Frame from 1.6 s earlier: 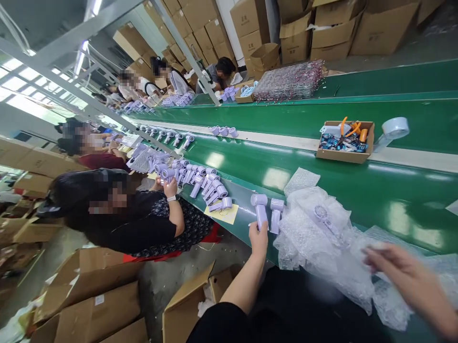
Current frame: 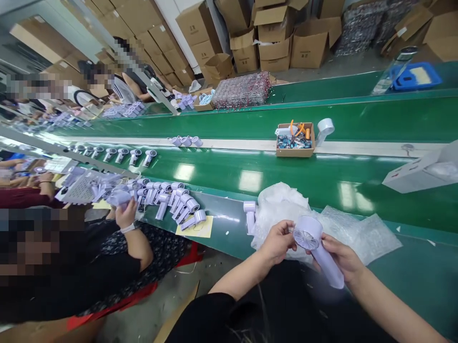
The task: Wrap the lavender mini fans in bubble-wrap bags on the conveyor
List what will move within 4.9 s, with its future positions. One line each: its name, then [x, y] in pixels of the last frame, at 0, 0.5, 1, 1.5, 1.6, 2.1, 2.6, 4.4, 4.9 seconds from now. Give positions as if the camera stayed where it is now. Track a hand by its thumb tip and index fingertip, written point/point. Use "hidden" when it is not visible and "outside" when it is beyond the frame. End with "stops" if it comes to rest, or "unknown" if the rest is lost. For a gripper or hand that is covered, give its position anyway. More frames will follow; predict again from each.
lavender mini fan: [318, 248] [358, 326] outside outside outside outside outside outside hidden
bubble-wrap bag: [298, 233] [313, 250] [318, 251] [330, 252] [329, 237] [374, 279] outside [410, 264] hidden
white product box: hidden hidden outside outside outside outside outside [426, 260] [416, 173]
lavender mini fan: hidden hidden hidden hidden hidden hidden [249, 227] [249, 227] [238, 222]
left hand: [302, 232]/[298, 230] [311, 253]/[311, 250] [312, 251]/[308, 250] [314, 280]/[322, 277] [317, 272]/[322, 273] [376, 306]/[385, 311] [438, 341]/[429, 313] [416, 300]/[415, 291] [239, 227]/[237, 232]
right hand: [321, 242]/[311, 239] [344, 285]/[322, 254] [338, 286]/[326, 260] [350, 288]/[348, 270] [351, 286]/[352, 273] [384, 301]/[388, 303] outside [403, 275]/[435, 262] unknown

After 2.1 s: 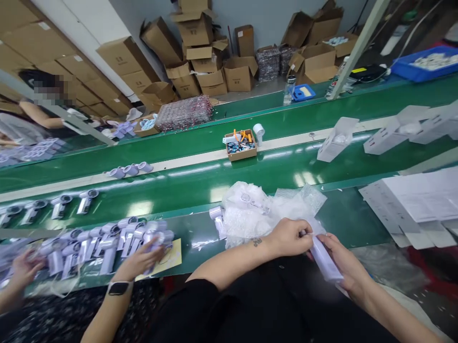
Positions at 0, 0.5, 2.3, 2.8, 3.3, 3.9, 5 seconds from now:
lavender mini fan: [322, 254] [348, 253] [329, 206] hidden hidden hidden hidden
bubble-wrap bag: [309, 224] [352, 251] [331, 203] hidden hidden hidden hidden
white product box: [384, 212] [384, 212] [321, 205] [336, 143] stops
lavender mini fan: hidden [213, 225] [213, 225] [206, 229] [214, 215] [343, 214] [312, 222]
left hand: [309, 238]/[314, 239] [333, 236]/[331, 225] [330, 225]/[330, 220] [209, 235]/[209, 241] [227, 228]/[227, 237] [289, 180]/[288, 184] [292, 215]/[293, 216]
right hand: [314, 234]/[319, 236] [370, 255]/[370, 267] [325, 214]/[337, 199] unknown

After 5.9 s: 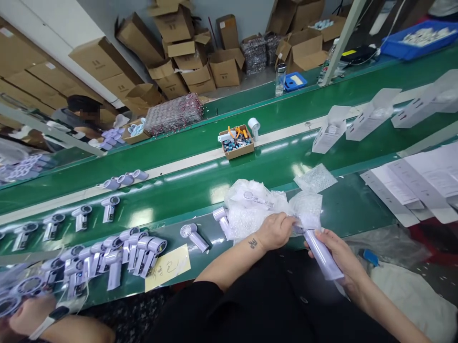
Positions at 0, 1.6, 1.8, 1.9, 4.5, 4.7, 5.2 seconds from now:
lavender mini fan: [320, 248] [351, 185] [391, 187] [382, 183] hidden hidden hidden
bubble-wrap bag: [306, 210] [330, 188] [364, 188] [358, 184] hidden hidden hidden
white product box: [386, 195] [389, 204] [362, 205] [356, 197] [326, 134] stops
lavender mini fan: [194, 236] [194, 236] [194, 236] [194, 236] [371, 245] [344, 224] [314, 213]
bubble-wrap bag: hidden [336, 220] [336, 220] [336, 220] [347, 204] [326, 198] [289, 206]
left hand: [290, 223]/[293, 220] [320, 180]/[314, 183] [347, 185]/[336, 182] [348, 188]/[340, 184] [340, 210]/[341, 195] [317, 204]/[313, 202] [289, 208]/[284, 209]
right hand: [311, 231]/[314, 231] [375, 214]/[387, 216] [351, 210]/[362, 198] [345, 207]/[356, 194] [399, 227]/[370, 222] [366, 220]/[349, 216] [336, 231]/[315, 197]

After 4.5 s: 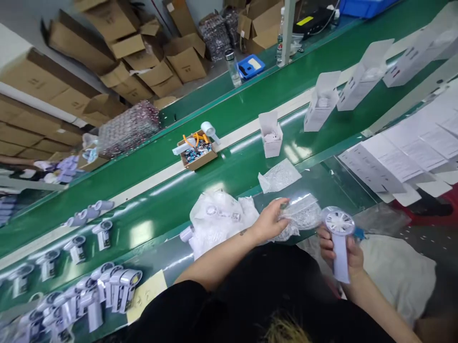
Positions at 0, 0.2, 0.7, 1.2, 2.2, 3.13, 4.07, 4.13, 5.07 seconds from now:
lavender mini fan: [339, 240] [307, 228] [259, 240] [265, 261] [292, 234] [264, 213] [291, 217] [293, 220] hidden
bubble-wrap bag: [301, 212] [272, 215] [231, 234] [237, 234] [288, 234] [268, 219] [290, 216] [291, 219] hidden
white product box: [365, 173] [365, 173] [365, 173] [365, 173] [365, 173] [344, 190] [298, 212] [298, 214] [228, 155]
lavender mini fan: [188, 235] [188, 235] [188, 235] [188, 235] [188, 235] [188, 235] [188, 235] [188, 235] [179, 244]
left hand: [291, 222]/[292, 204] [258, 228]/[258, 222] [228, 240]/[224, 240] [229, 244]/[232, 241] [291, 242]/[289, 245] [252, 209]/[245, 206] [298, 240]/[297, 222] [300, 246]/[299, 227] [186, 244]/[188, 249]
right hand: [344, 236]/[323, 229] [308, 237]/[298, 229] [269, 263]/[257, 219] [253, 265]/[252, 245] [303, 250]/[303, 228] [338, 208]/[352, 208] [296, 229]/[301, 212] [299, 228]/[303, 211] unknown

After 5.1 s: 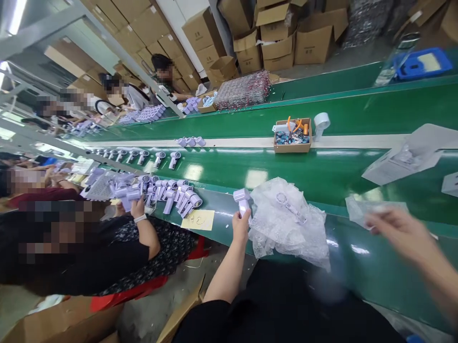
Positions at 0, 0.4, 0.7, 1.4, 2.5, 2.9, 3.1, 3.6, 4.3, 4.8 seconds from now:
lavender mini fan: [243, 203] [305, 221] [308, 230] [346, 283] [324, 290] [324, 289] [332, 296] [333, 291] [351, 306] [368, 310]
bubble-wrap bag: hidden hidden hidden [274, 243] [293, 235] [303, 250] [310, 245] [315, 235] [338, 251] [348, 244]
left hand: [251, 208]/[247, 212] [296, 239]/[294, 228] [295, 241]/[300, 214] [286, 255]/[282, 246] [296, 244]/[294, 241] [306, 250]/[300, 246] [312, 259]/[310, 248] [303, 254]/[307, 257] [327, 279]/[339, 287] [349, 285]/[359, 287]

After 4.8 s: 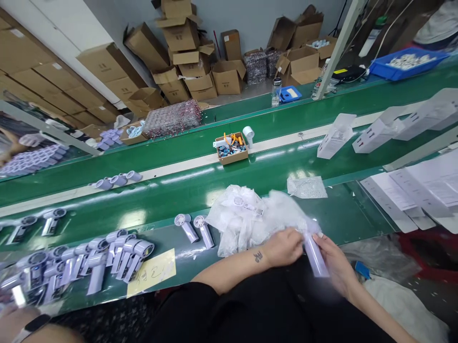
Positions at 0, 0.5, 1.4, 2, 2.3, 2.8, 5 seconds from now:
lavender mini fan: [313, 250] [314, 237] [335, 220] [304, 226] [303, 223] [344, 190] hidden
bubble-wrap bag: [290, 212] [320, 221] [338, 221] [305, 225] [304, 223] [343, 187] hidden
white product box: [386, 202] [386, 202] [392, 191] [375, 201] [365, 207] [345, 207] [306, 143]
bubble-wrap bag: [306, 187] [306, 187] [306, 187] [306, 187] [306, 187] hidden [288, 204]
left hand: [300, 240]/[305, 238] [308, 232]/[311, 228] [326, 224]/[325, 224] [312, 220]/[305, 203] [305, 211]/[300, 206] [334, 185]/[328, 179] [221, 236]/[226, 238]
right hand: [311, 234]/[312, 233] [327, 247]/[332, 253] [396, 199]/[401, 206] unknown

